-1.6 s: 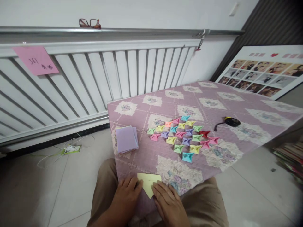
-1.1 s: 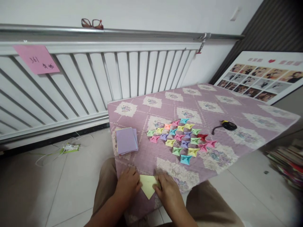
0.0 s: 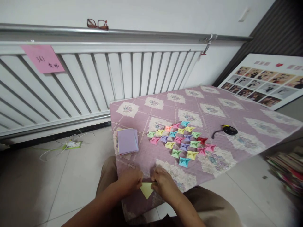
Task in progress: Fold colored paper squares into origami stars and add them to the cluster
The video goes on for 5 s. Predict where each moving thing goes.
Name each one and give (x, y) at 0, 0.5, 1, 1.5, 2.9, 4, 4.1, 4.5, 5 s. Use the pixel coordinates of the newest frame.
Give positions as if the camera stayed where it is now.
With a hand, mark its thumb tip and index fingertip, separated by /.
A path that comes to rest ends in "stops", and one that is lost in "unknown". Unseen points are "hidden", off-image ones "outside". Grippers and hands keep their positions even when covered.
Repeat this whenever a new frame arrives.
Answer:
yellow origami paper: (147, 189) (150, 175) (147, 179) (147, 178) (149, 177) (147, 178) (147, 178) (146, 177) (145, 177)
left hand: (138, 183)/(139, 183) (141, 175)/(143, 178) (141, 180)/(140, 183) (139, 180)/(140, 183) (145, 181)/(147, 179) (134, 186)/(138, 182) (133, 185)/(138, 181) (134, 185)/(137, 181) (129, 185)/(136, 182)
right hand: (156, 183)/(153, 182) (156, 176)/(153, 176) (156, 183)/(153, 183) (154, 181)/(152, 183) (155, 176)/(155, 178) (153, 193)/(148, 186) (155, 193)/(149, 186) (154, 181)/(151, 178) (154, 179)/(152, 177)

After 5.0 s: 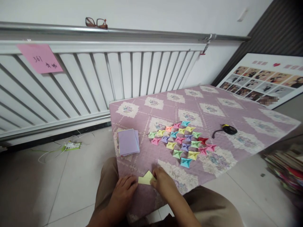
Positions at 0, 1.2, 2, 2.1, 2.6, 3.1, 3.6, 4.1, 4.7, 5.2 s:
yellow origami paper: (147, 178) (152, 172) (153, 186) (153, 185) (152, 185) (152, 183) (152, 180) (151, 173) stops
left hand: (131, 187)/(138, 184) (150, 173)/(151, 175) (151, 178)/(150, 179) (151, 177)/(150, 179) (150, 173)/(148, 177) unknown
right hand: (156, 180)/(154, 178) (150, 176)/(153, 177) (153, 173)/(155, 180) (153, 173)/(154, 180) (153, 171)/(154, 176) (152, 172)/(153, 172) (153, 172)/(152, 174) (153, 175)/(152, 173) (154, 176)/(150, 175) (150, 176)/(149, 175)

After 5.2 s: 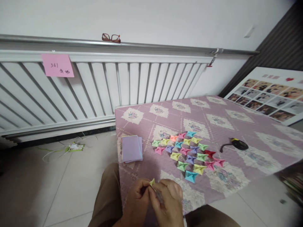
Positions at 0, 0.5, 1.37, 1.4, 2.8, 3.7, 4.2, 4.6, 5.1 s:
yellow origami paper: (152, 185) (152, 184) (153, 182) (153, 182) (154, 197) (155, 203) (155, 203) (155, 207) (152, 210)
left hand: (152, 187)/(153, 189) (151, 187)/(154, 189) (153, 188)/(155, 192) (152, 188)/(155, 192) (154, 184)/(152, 191) (153, 191)/(151, 197) (154, 189)/(152, 197) (157, 190)/(152, 199) (156, 192)/(151, 200)
right hand: (153, 187)/(152, 186) (154, 186)/(152, 185) (154, 181)/(156, 184) (154, 181)/(156, 182) (157, 183)/(158, 193) (158, 187)/(157, 193) (159, 186)/(159, 194) (160, 188)/(158, 191) (158, 188)/(157, 195)

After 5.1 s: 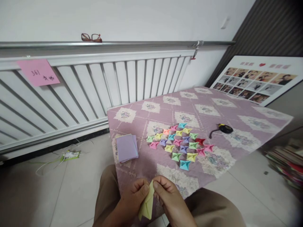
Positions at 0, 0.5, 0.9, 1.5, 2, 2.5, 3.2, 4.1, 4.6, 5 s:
yellow origami paper: (148, 202) (150, 205) (152, 198) (149, 202) (156, 188) (148, 184) (149, 185) (150, 188) (150, 185) (150, 184)
right hand: (152, 181)/(152, 187) (153, 182)/(155, 188) (153, 182)/(153, 188) (149, 186)/(156, 196) (159, 175)/(160, 184) (154, 183)/(159, 191) (152, 180)/(152, 182) (156, 186)/(156, 181) stops

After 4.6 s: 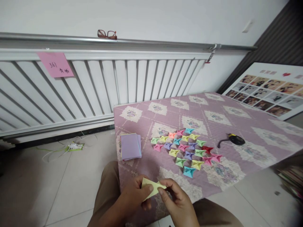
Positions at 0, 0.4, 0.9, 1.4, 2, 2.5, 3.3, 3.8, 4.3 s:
yellow origami paper: (153, 188) (153, 186) (152, 187) (152, 186) (154, 186) (152, 186) (149, 175) (149, 177) (150, 178)
left hand: (155, 184)/(151, 188) (153, 180)/(152, 189) stops
right hand: (159, 187)/(159, 184) (160, 187)/(158, 186) (161, 190)/(158, 191) (161, 192)/(159, 194) (163, 184)/(164, 181) (160, 185)/(161, 194) (165, 182)/(161, 192) (158, 188)/(157, 192) (159, 188)/(157, 195)

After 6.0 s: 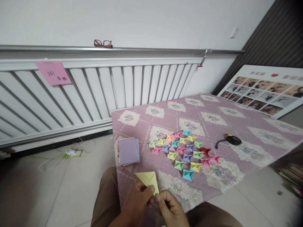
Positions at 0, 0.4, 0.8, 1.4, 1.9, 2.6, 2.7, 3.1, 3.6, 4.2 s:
yellow origami paper: (149, 180) (151, 182) (153, 184) (151, 186) (151, 190) (152, 200) (152, 200) (152, 199) (155, 198) (155, 203)
left hand: (157, 185)/(153, 192) (154, 187)/(153, 191) (151, 181)/(151, 181) (153, 185)/(150, 186) (150, 193)/(155, 191) (146, 193)/(148, 197) (146, 193)/(148, 198) (145, 194)/(149, 192) (150, 198)/(148, 202) (150, 200)/(153, 184)
right hand: (156, 194)/(156, 206) (156, 192)/(159, 204) (157, 192)/(157, 201) (154, 194)/(156, 201) (155, 202)/(153, 193) (159, 202)/(150, 196) (159, 203)/(149, 195) (159, 206)/(151, 203) (159, 200)/(157, 207) (158, 192)/(157, 193)

